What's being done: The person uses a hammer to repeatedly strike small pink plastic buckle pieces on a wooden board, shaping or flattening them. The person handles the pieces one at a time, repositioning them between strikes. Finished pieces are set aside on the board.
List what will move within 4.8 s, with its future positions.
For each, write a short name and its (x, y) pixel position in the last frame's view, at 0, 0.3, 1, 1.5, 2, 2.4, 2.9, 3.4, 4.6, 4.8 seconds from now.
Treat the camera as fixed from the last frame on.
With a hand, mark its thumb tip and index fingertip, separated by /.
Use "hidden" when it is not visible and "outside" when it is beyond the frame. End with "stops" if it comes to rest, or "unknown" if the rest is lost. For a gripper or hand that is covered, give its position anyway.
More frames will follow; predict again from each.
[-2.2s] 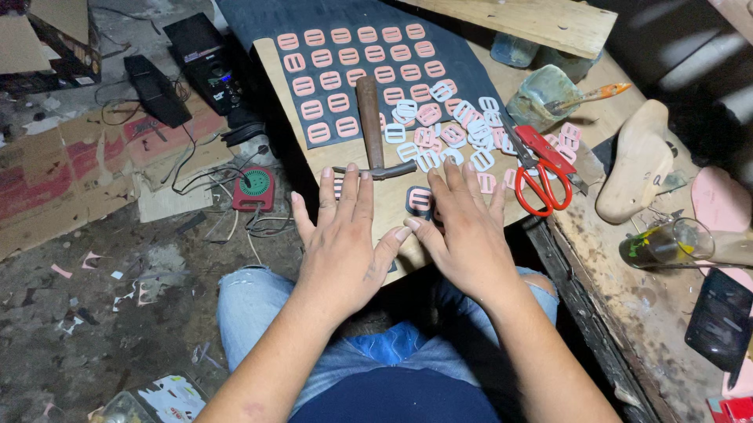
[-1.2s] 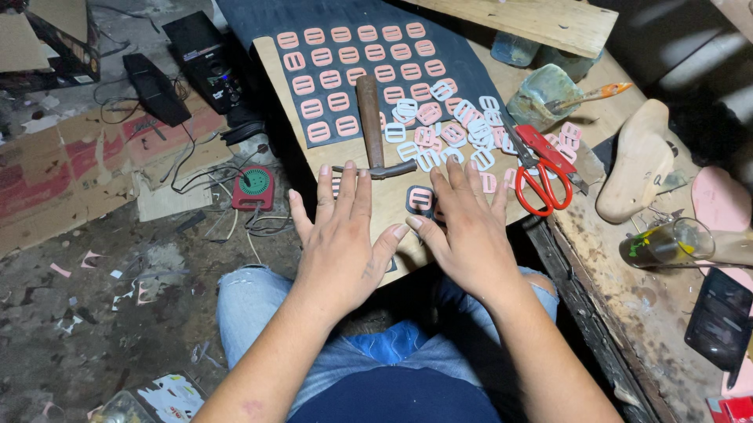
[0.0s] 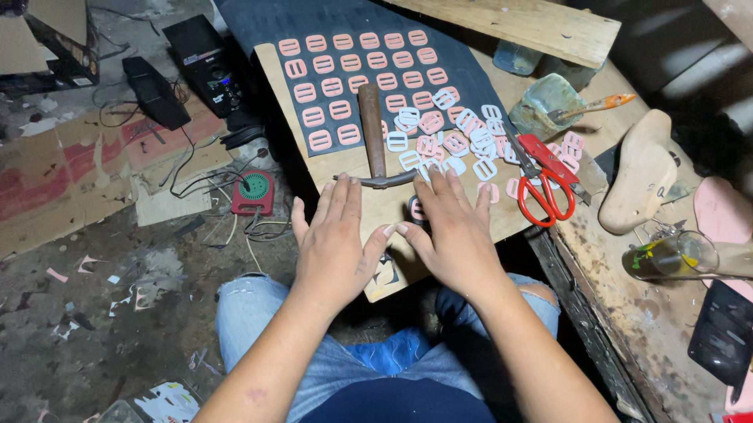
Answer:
wooden-handled hammer: (373, 142) (373, 142) (439, 113) (464, 122) stops
red utility knife: (551, 162) (551, 162) (551, 162) (551, 162) (542, 160) (548, 167) (486, 128) (463, 176) (429, 190) (430, 191)
pink buckle with dark edging: (338, 197) (338, 197) (367, 181) (387, 176) (374, 191) (371, 191) (377, 190) (380, 191) stops
left hand: (388, 229)/(351, 181) (361, 216)/(331, 186) (369, 202)/(357, 178) (382, 197)/(381, 176) (369, 208)/(372, 194) (371, 209)/(359, 169) (377, 204)/(371, 183) (378, 204)/(375, 183) (385, 204)/(378, 184) (387, 203)/(378, 184)
right hand: (402, 230)/(420, 180) (396, 206)/(397, 174) (453, 174)/(445, 163) (457, 186)/(461, 174) (549, 183)/(557, 170) (555, 179)/(564, 169) (492, 152)/(492, 147) (428, 192)/(429, 176) (397, 192)/(398, 183) (399, 194)/(398, 187)

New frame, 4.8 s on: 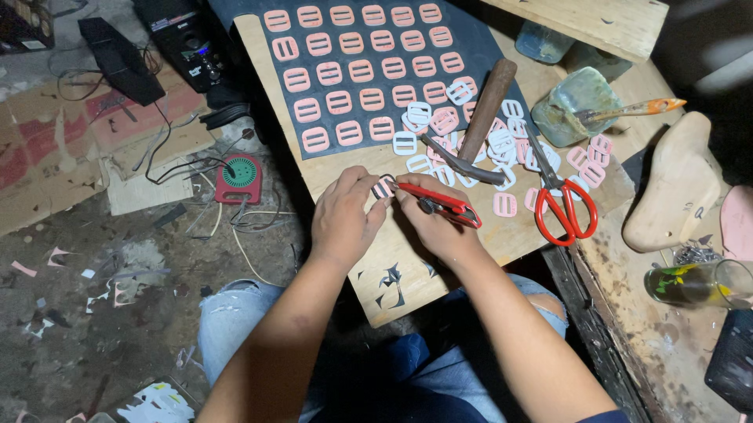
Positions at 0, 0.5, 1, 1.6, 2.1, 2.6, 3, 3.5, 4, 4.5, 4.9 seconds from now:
red utility knife: (440, 202) (451, 200) (432, 210) (430, 222) (442, 220) (437, 221) (440, 225) (525, 222) (543, 152) (534, 145) (543, 162)
pink buckle with dark edging: (384, 187) (386, 187) (386, 187) (388, 187) (391, 186) (388, 188) (388, 188) (386, 186) (511, 166) (522, 167) (526, 174)
pink buckle with dark edging: (428, 223) (428, 223) (428, 223) (428, 223) (428, 223) (428, 223) (428, 223) (428, 223) (428, 223) (422, 225) (406, 230)
left hand: (386, 202)/(378, 180) (383, 202)/(379, 178) (383, 204)/(379, 179) (385, 202)/(379, 178) (380, 185)/(379, 177) (377, 184)/(370, 175) (376, 184)/(365, 180) (375, 183)/(375, 169) (419, 204)/(426, 184) (414, 237)/(419, 208) (402, 224)/(402, 216)
right hand: (401, 193)/(399, 184) (409, 188)/(411, 174) (395, 196)/(398, 179) (399, 207)/(400, 190) (403, 204)/(405, 188) (398, 205)/(401, 187) (401, 211)/(401, 196) (471, 194)/(467, 184) (509, 171)/(516, 171) (510, 166)/(519, 139) (411, 222)/(406, 215)

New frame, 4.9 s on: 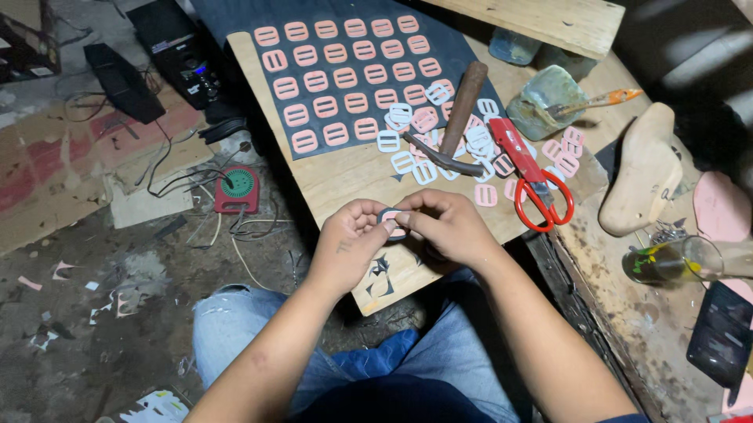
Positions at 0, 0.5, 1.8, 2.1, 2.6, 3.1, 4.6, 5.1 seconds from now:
wooden-handled hammer: (459, 120) (465, 118) (326, 158) (315, 155) (318, 157) (310, 153) (303, 158) (307, 161)
pink buckle with dark edging: (394, 224) (338, 210) (332, 210) stops
left hand: (393, 222)/(392, 215) (337, 203)/(335, 194) (333, 194)/(331, 192) (327, 191)/(326, 192) (326, 194)/(320, 192) (326, 197)/(321, 198) stops
right hand: (401, 220)/(397, 214) (439, 135)/(476, 119) (355, 202)/(361, 173) (347, 201)/(352, 170) (347, 202)/(351, 173) (344, 200)/(344, 172) stops

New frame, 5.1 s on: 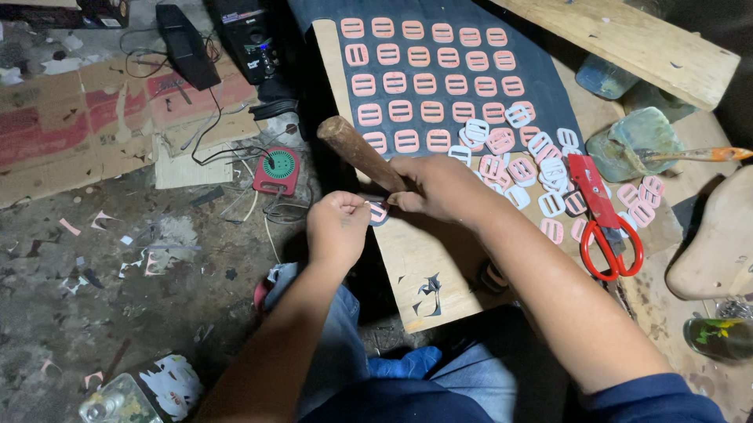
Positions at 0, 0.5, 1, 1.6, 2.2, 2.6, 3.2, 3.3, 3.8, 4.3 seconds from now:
wooden-handled hammer: (369, 161) (378, 162) (377, 158) (374, 155) (372, 155) (372, 158) (383, 151) (387, 149) (375, 154) (382, 155)

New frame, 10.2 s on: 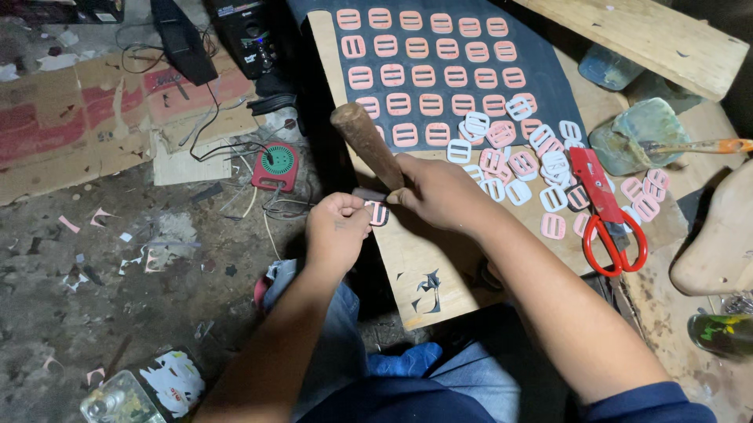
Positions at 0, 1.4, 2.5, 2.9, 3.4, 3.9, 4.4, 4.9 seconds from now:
wooden-handled hammer: (375, 154) (373, 159) (367, 163) (380, 174) (369, 174) (371, 173) (368, 164) (388, 168)
right hand: (393, 198)/(394, 172) (399, 197)/(396, 173) (393, 196)/(398, 176) (411, 208)/(414, 187) (405, 209)/(404, 189) (399, 208)/(401, 188) (399, 200)/(401, 181) (415, 204)/(416, 181)

